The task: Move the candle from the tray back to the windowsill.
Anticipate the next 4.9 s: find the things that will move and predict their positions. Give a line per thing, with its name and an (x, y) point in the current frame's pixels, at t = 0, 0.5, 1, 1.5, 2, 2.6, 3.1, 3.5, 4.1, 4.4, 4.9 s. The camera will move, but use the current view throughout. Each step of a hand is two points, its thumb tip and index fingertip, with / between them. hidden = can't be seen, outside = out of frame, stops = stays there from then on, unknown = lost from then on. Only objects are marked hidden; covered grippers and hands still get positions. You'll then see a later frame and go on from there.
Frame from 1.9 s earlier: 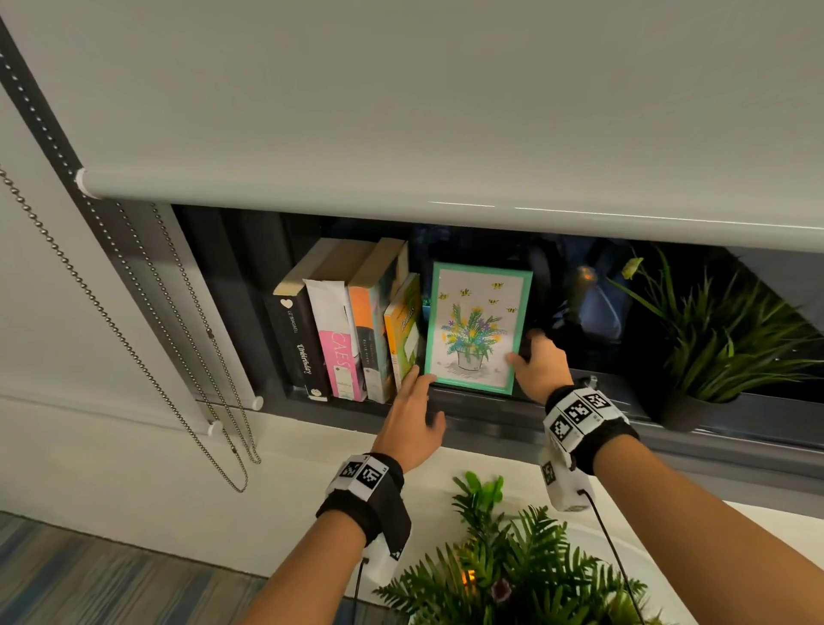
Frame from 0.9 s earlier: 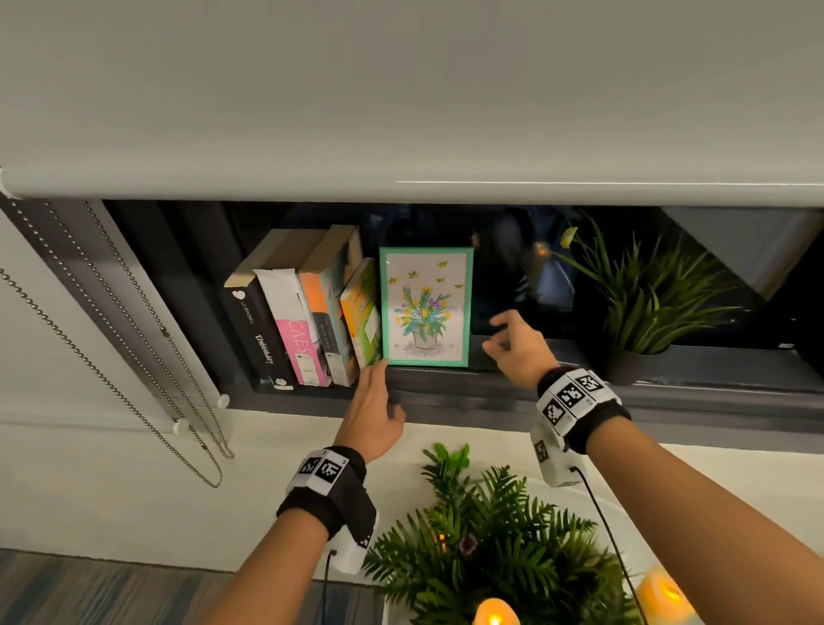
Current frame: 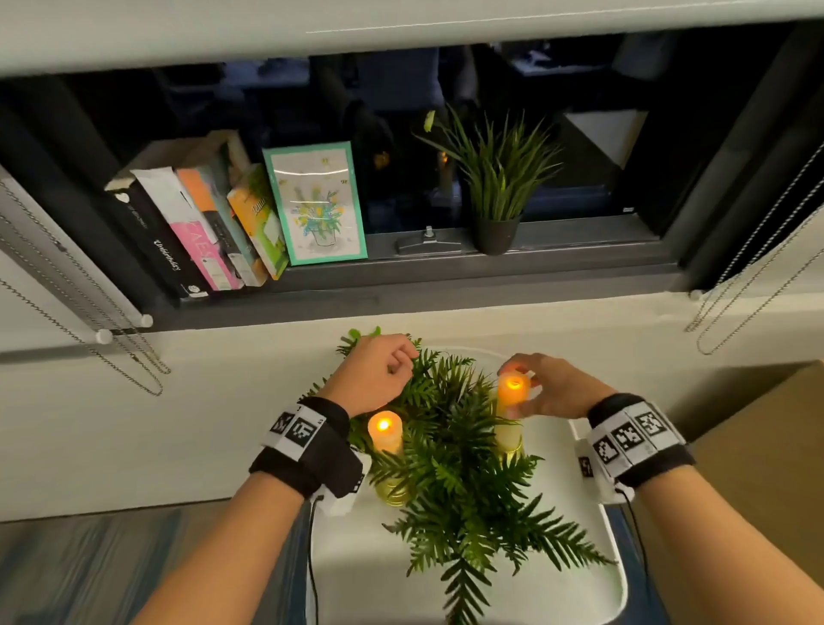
LED candle with gold base: (511, 412) (532, 407) (480, 298) (411, 199) (384, 190) (372, 192) (371, 189) stops
left hand: (406, 357)/(418, 356) (477, 379)/(489, 378) (501, 339)/(482, 294) (344, 268)/(336, 248) (317, 288)/(316, 257) (315, 283)/(316, 252) (329, 282)/(336, 249) (334, 287)/(337, 247) (335, 285)/(334, 248) (313, 296)/(314, 278) (368, 360)/(377, 357)
right hand: (504, 414)/(499, 378) (530, 396)/(532, 366) (484, 263)/(488, 219) (394, 225)/(403, 189) (370, 211)/(387, 189) (358, 213)/(373, 187) (359, 211)/(370, 185) (364, 213)/(373, 182) (375, 219)/(388, 196) (403, 244)/(408, 226) (448, 346)/(445, 344)

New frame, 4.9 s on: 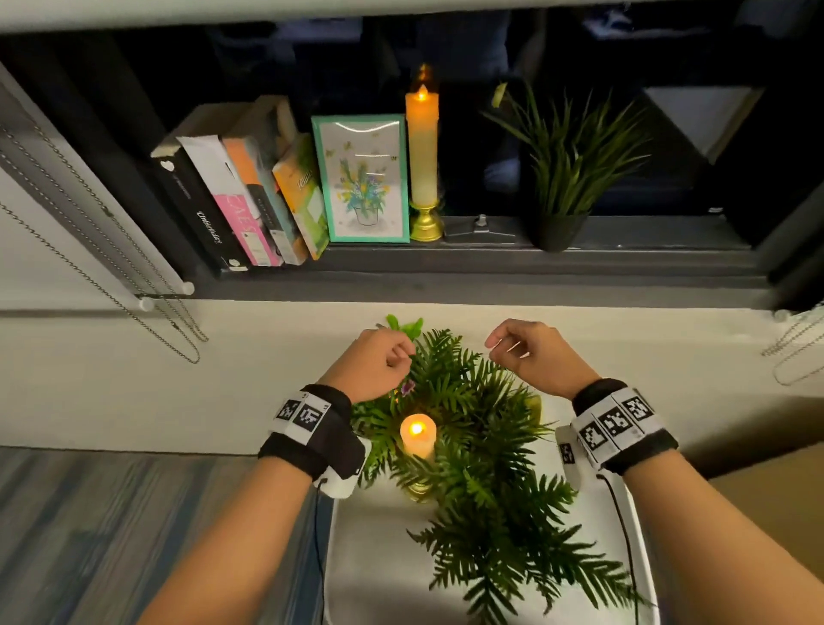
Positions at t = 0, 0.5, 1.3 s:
fern in black pot: (505, 528) (505, 528) (487, 529)
left hand: (406, 357)/(415, 353) (471, 408)/(475, 402) (501, 453)/(493, 440)
right hand: (493, 352)/(489, 348) (503, 464)/(496, 441) (509, 493)/(512, 489)

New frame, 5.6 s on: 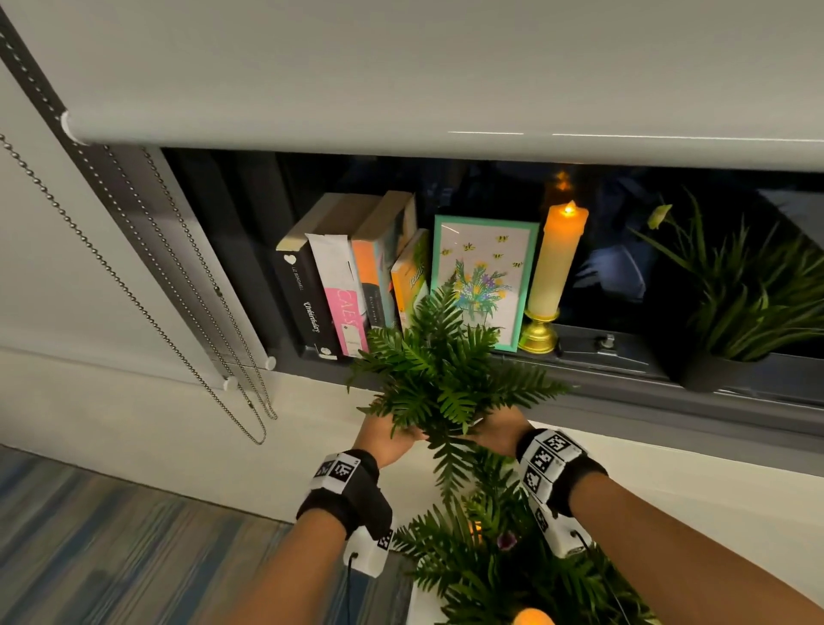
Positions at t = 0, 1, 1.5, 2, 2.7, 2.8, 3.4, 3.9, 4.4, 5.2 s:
LED candle with gold base: (533, 617) (533, 617) outside outside (791, 549) (810, 536) outside outside outside outside
left hand: (421, 430)/(417, 418) (414, 478)/(407, 439) (463, 512)/(458, 520) (507, 545)/(507, 550) outside/(775, 533) outside/(794, 518) (815, 479)/(812, 432) outside (791, 448)/(796, 398) (699, 484)/(713, 482)
right hand: (458, 428)/(457, 415) (553, 454)/(546, 437) outside outside outside outside outside outside outside (806, 488)/(813, 448)

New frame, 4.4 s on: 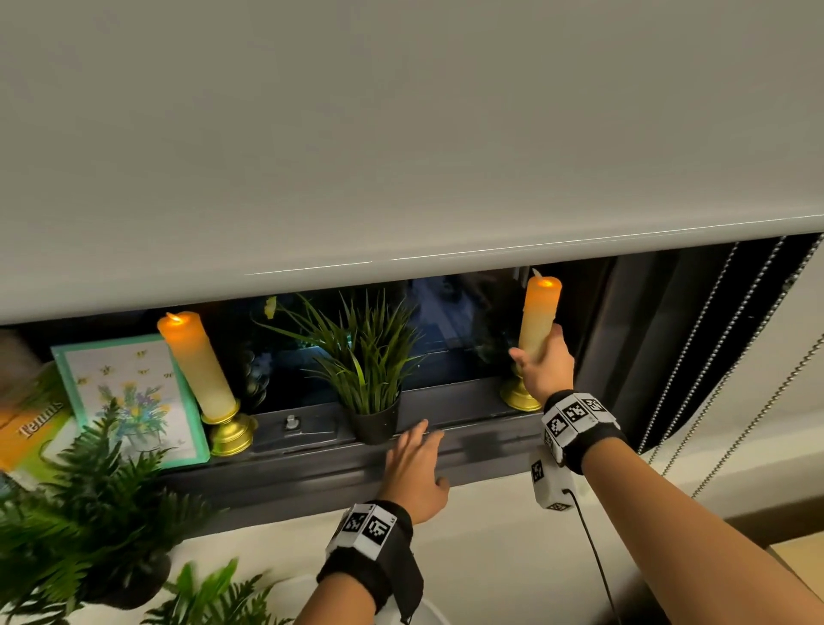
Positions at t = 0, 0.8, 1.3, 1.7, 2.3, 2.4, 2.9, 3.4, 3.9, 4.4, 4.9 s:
LED candle with gold base: outside outside outside outside (353, 608) (341, 612) (337, 611) (452, 403) (439, 359) (430, 352) (428, 355)
left hand: (440, 472)/(442, 424) (338, 551)/(353, 542) outside outside (260, 592)/(271, 569) (257, 576)/(275, 555) (274, 540)/(289, 517) (306, 520)/(315, 481) (359, 470)/(372, 420) (361, 479)/(374, 429) (285, 513)/(303, 505)
right hand: (511, 349)/(539, 329) (438, 508)/(440, 469) outside outside outside/(382, 604) outside/(373, 598) outside/(328, 576) (423, 431)/(444, 407) (417, 386)/(440, 366) (409, 380)/(433, 360) (433, 416)/(473, 364)

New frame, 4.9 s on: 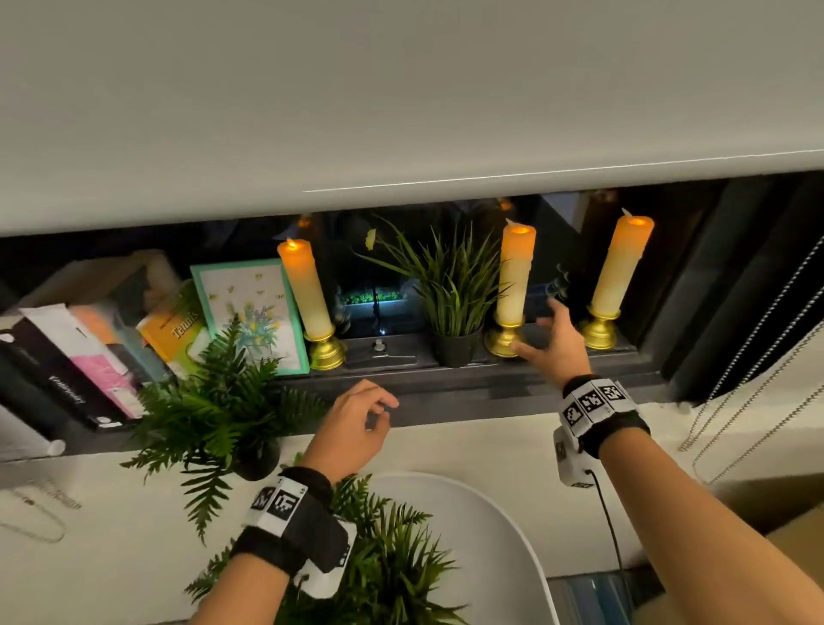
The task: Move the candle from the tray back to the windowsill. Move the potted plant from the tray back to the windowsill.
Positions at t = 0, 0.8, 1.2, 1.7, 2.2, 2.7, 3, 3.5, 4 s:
spiky grass plant in black pot: (402, 580) (400, 601) (441, 596) (458, 530) (432, 502) (359, 451) (341, 437) (376, 439) (567, 382)
left hand: (384, 414)/(400, 409) (364, 553)/(370, 543) (369, 561)/(375, 549) (373, 559)/(382, 548) (421, 558)/(403, 471) (391, 528)/(353, 469) (375, 498)/(321, 431) (404, 516)/(366, 445) (417, 498)/(425, 486)
right hand: (511, 347)/(550, 302) (399, 581)/(402, 552) (446, 551)/(439, 551) (473, 478)/(473, 484) (441, 451)/(449, 453) (486, 385)/(481, 368) (375, 490)/(380, 442) (347, 501)/(384, 424) (529, 422)/(569, 390)

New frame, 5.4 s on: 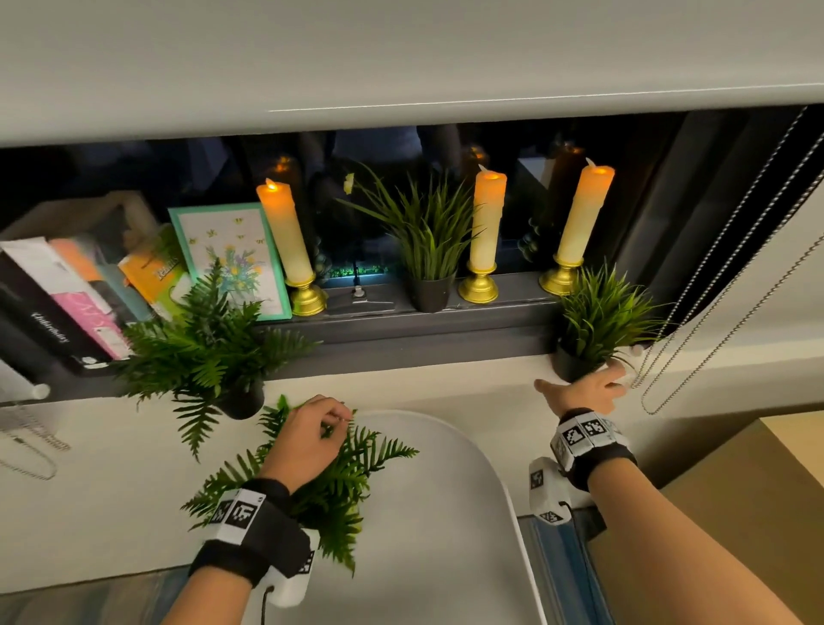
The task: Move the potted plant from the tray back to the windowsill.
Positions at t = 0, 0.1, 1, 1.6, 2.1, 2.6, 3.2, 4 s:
potted fern with purple flower: (303, 483) (303, 483) (320, 481) (345, 483) (345, 475) (354, 475) (396, 471) (405, 470)
flower sprig with bright green leaves: (276, 415) (276, 415) (276, 415) (276, 415) (276, 415) (276, 415) (276, 415) (330, 419)
left hand: (343, 422)/(354, 419) (331, 424)/(342, 420) (313, 488)/(320, 481) (339, 485)/(341, 481) (345, 482)/(345, 475) (349, 478)/(344, 476) (307, 478)/(319, 454) (346, 446)/(360, 436)
right hand: (539, 380)/(606, 366) (512, 394)/(567, 375) (417, 476)/(412, 474) (454, 559)/(459, 548) (376, 532)/(383, 493) (358, 530)/(366, 499) (395, 517)/(409, 488) (439, 486)/(431, 479)

